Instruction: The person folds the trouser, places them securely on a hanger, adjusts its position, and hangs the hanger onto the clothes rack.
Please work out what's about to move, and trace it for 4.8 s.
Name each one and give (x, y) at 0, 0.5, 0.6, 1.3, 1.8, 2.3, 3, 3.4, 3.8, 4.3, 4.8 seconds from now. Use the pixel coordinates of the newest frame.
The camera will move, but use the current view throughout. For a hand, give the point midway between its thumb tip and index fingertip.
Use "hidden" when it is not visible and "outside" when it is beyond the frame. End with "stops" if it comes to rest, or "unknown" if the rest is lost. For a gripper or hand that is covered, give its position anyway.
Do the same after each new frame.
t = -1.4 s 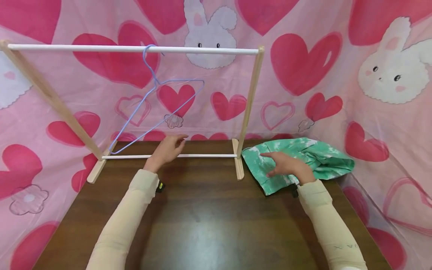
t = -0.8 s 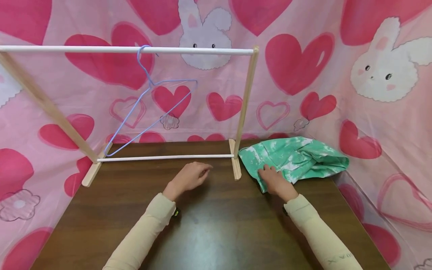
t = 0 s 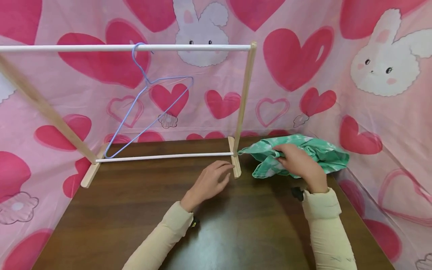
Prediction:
green and white tie-dye trousers: (302, 152) (281, 170) (278, 172) (288, 161) (281, 160) (280, 167) (262, 165) (255, 165) (260, 164) (258, 171) (249, 165)
left hand: (233, 172) (252, 181) (252, 185) (243, 182) (236, 172) (252, 165) (221, 149) (202, 145) (222, 171) (220, 162) (223, 149)
right hand: (274, 160) (261, 158) (256, 159) (255, 173) (266, 172) (267, 166) (279, 164) (271, 151) (264, 145) (259, 147) (249, 161)

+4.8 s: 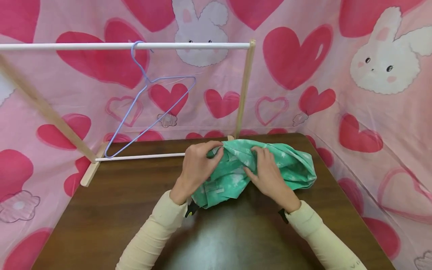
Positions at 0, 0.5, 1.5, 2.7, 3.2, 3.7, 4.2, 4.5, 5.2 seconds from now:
green and white tie-dye trousers: (248, 164) (249, 164) (230, 157) (229, 175) (222, 175) (217, 179) (218, 182) (215, 181) (211, 185)
left hand: (223, 147) (220, 153) (157, 138) (160, 190) (134, 178) (129, 175) (129, 181) (115, 189) (79, 181)
right hand: (249, 160) (267, 158) (300, 135) (289, 180) (313, 156) (297, 169) (308, 187) (319, 170) (347, 143)

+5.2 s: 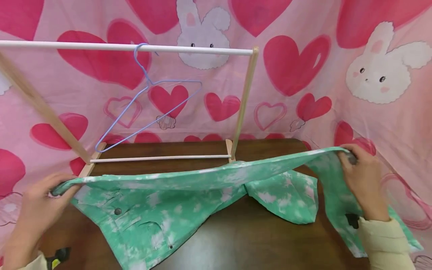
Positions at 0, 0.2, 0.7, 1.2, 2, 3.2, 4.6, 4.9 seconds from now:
green and white tie-dye trousers: (213, 187) (212, 194) (214, 194) (211, 203) (203, 203) (200, 204) (195, 200) (195, 199)
left hand: (77, 183) (92, 186) unknown
right hand: (345, 148) (318, 167) (330, 199) unknown

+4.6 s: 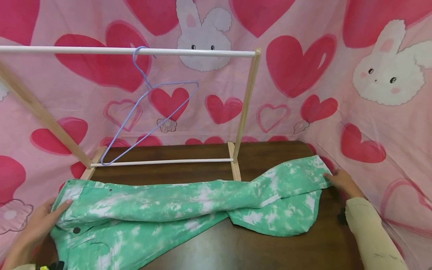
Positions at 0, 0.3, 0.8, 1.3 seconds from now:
green and white tie-dye trousers: (196, 205) (196, 205) (195, 193) (194, 200)
left hand: (64, 199) (67, 193) (52, 177) (63, 196)
right hand: (334, 175) (335, 175) (348, 174) (335, 184)

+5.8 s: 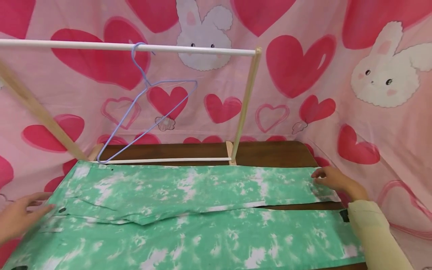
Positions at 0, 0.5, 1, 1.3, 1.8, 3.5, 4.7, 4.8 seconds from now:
left hand: (47, 202) (58, 188) (45, 195) (53, 192) (129, 197) (102, 235) (115, 248) (135, 249)
right hand: (315, 183) (296, 169) (299, 165) (298, 164) (257, 183) (227, 259) (216, 218) (208, 203)

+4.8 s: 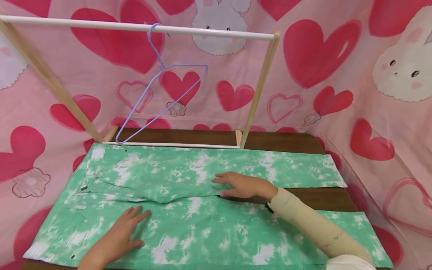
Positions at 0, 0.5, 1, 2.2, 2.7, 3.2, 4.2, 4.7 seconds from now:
green and white tie-dye trousers: (197, 201) (196, 201) (196, 204) (196, 210) (196, 209) (195, 208) (198, 206) (200, 207)
left hand: (146, 231) (174, 228) (174, 241) (166, 203) (160, 215) (114, 217) (103, 226) (100, 227)
right hand: (215, 190) (192, 180) unknown

